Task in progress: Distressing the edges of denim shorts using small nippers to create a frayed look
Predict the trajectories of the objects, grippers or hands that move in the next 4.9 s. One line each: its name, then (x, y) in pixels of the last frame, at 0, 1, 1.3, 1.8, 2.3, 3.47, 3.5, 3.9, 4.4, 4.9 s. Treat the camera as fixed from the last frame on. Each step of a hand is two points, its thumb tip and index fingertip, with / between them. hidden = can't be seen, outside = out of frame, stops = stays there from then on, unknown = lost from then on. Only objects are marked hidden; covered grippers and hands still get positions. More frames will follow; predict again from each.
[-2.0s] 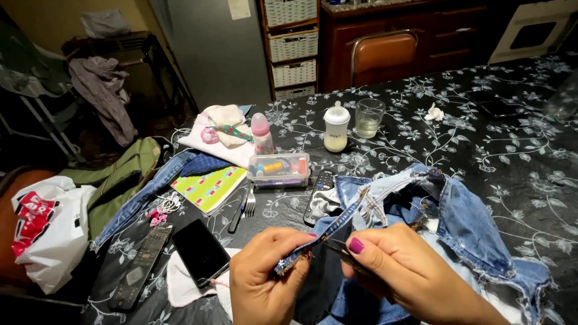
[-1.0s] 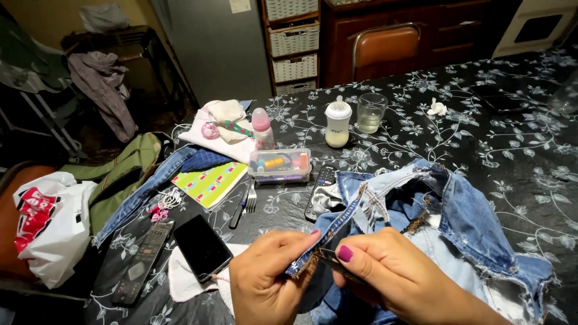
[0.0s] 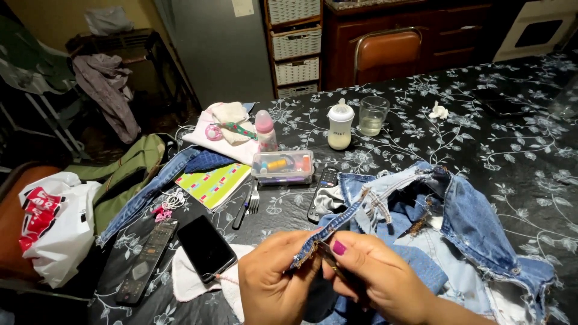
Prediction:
left hand: (321, 252)/(327, 235) (319, 248)/(318, 231) (316, 248)/(316, 232) (319, 249)/(319, 232) (321, 249)/(318, 232) (322, 257)/(328, 236) (322, 256)/(328, 235) (323, 253)/(314, 236) (303, 255)/(307, 245) (306, 252)/(308, 246)
right hand: (335, 245)/(327, 273) (338, 241)/(331, 275) (336, 244)/(330, 275) (336, 246)/(331, 280) (337, 248)/(331, 287) (330, 254)/(327, 281) (329, 254)/(327, 281) (337, 253)/(329, 279) (339, 252)/(334, 287) (336, 252)/(332, 287)

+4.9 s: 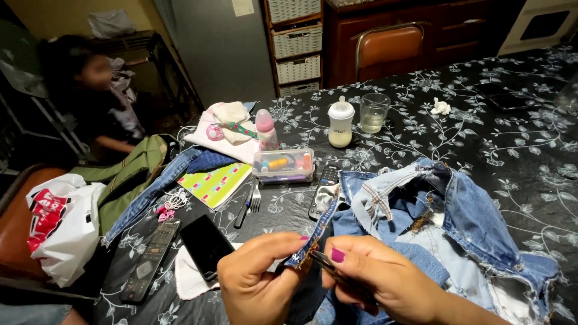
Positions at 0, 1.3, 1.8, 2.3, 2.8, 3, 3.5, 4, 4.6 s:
blue denim shorts: (429, 232) (432, 233) (434, 234) (436, 235) (436, 237) (438, 237) (443, 234) (435, 236) (440, 234)
small yellow-handled thread nippers: (339, 274) (339, 274) (340, 273) (373, 260) (351, 272) (357, 268) (364, 266) (349, 278) (364, 257)
left hand: (302, 251)/(303, 245) (310, 252)/(305, 245) (314, 253)/(309, 250) (317, 255)/(316, 246) (321, 257)/(319, 246) (324, 258)/(322, 249) (318, 257)/(321, 248) (320, 257)/(323, 252) (320, 258)/(326, 252)
right hand: (331, 250)/(328, 285) (330, 255)/(330, 284) (330, 251)/(327, 280) (367, 235)/(353, 247) (332, 259)/(327, 245) (338, 257)/(336, 245) (339, 258)/(328, 250) (335, 258)/(328, 248) (334, 255)/(331, 249)

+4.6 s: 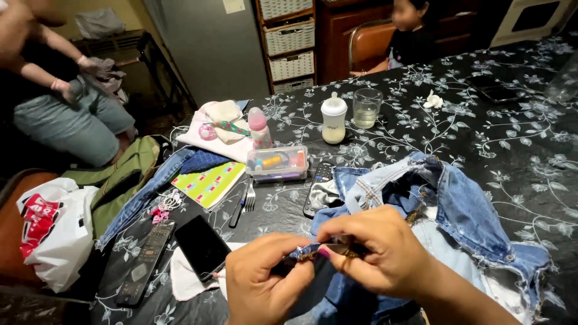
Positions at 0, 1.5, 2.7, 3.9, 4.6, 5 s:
small yellow-handled thread nippers: (352, 252) (352, 299) hidden (343, 257) (338, 264) (341, 264)
left hand: (309, 254)/(315, 248) (295, 273)/(304, 275) (304, 251)/(308, 243) (312, 248)/(311, 252) (305, 257)/(305, 245) (302, 248)/(300, 240)
right hand: (323, 251)/(320, 246) (323, 271)/(323, 260) (355, 260)/(349, 245) (337, 243)/(347, 274) (324, 243)/(324, 265) (327, 240)/(327, 263)

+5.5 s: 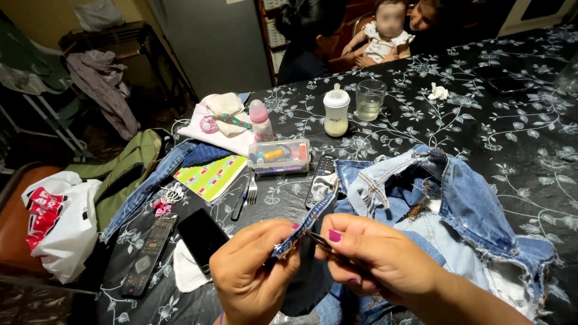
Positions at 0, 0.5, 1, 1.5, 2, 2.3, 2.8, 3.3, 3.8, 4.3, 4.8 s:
blue denim shorts: (428, 221) (427, 221) (426, 223) (425, 223) (426, 223) (426, 223) (425, 223) (426, 223) (428, 223) (422, 232) (427, 225)
small yellow-handled thread nippers: (340, 255) (341, 249) (333, 266) (333, 256) (354, 237) (335, 243) (334, 238) (335, 245) (337, 245) (401, 186) (338, 268)
left hand: (297, 247)/(295, 232) (294, 244)/(293, 230) (305, 246)/(309, 240) (303, 247)/(303, 214) (298, 223)/(287, 254) (296, 228)/(307, 227) (297, 231)/(307, 230) (295, 231)/(305, 229) (300, 232)/(310, 235) (302, 253)/(308, 264) (290, 228)/(303, 229)
right hand: (328, 233)/(326, 254) (328, 231)/(331, 245) (324, 260)/(316, 235) (332, 249)/(317, 237) (332, 243)/(331, 248) (314, 251)/(324, 274) (316, 247)/(324, 269) (313, 255)/(323, 277) (315, 243)/(321, 265) (409, 171)/(390, 170) (323, 232)/(321, 280)

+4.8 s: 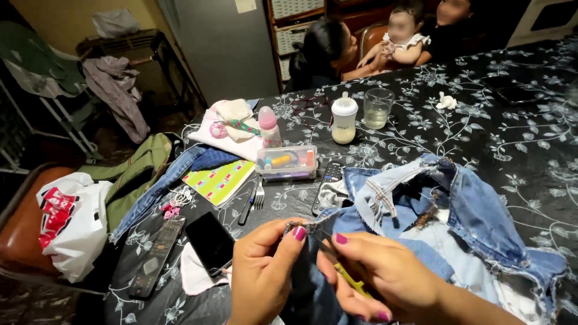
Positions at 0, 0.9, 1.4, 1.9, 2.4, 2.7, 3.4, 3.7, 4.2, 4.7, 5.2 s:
small yellow-handled thread nippers: (347, 272) (349, 263) (364, 257) (348, 268) (350, 266) (349, 269) (349, 259) (386, 213) (346, 265) stops
left hand: (301, 231)/(313, 232) (305, 235)/(315, 232) (297, 230)/(311, 230) (299, 233)/(310, 234) (302, 234)/(312, 234) (302, 235)/(311, 234) (308, 236)/(317, 233) (329, 254)/(340, 253) (299, 233)/(318, 227) (310, 242)/(329, 244) (319, 248)/(335, 268)
right hand: (332, 235)/(330, 283) (339, 228)/(329, 271) (356, 215)/(347, 265) (336, 231)/(330, 279) (338, 228)/(331, 275) (338, 234)/(332, 280) (340, 223)/(332, 266) (378, 177)/(369, 213) (333, 229)/(330, 276) stops

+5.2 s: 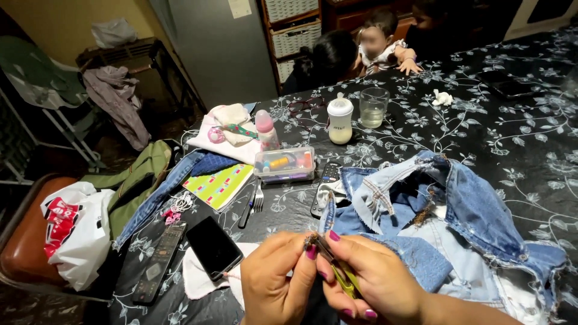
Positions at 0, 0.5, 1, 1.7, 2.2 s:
small yellow-handled thread nippers: (340, 269) (341, 263) (365, 235) (332, 260) (378, 180)
left hand: (311, 249)/(329, 269) (312, 249)/(323, 236) (308, 242)/(321, 235) (311, 244)/(319, 258) (307, 243)/(293, 274)
right hand: (332, 231)/(325, 276) (327, 228)/(332, 270) (329, 239)/(324, 211) (322, 260)/(316, 235) (368, 176)/(365, 168)

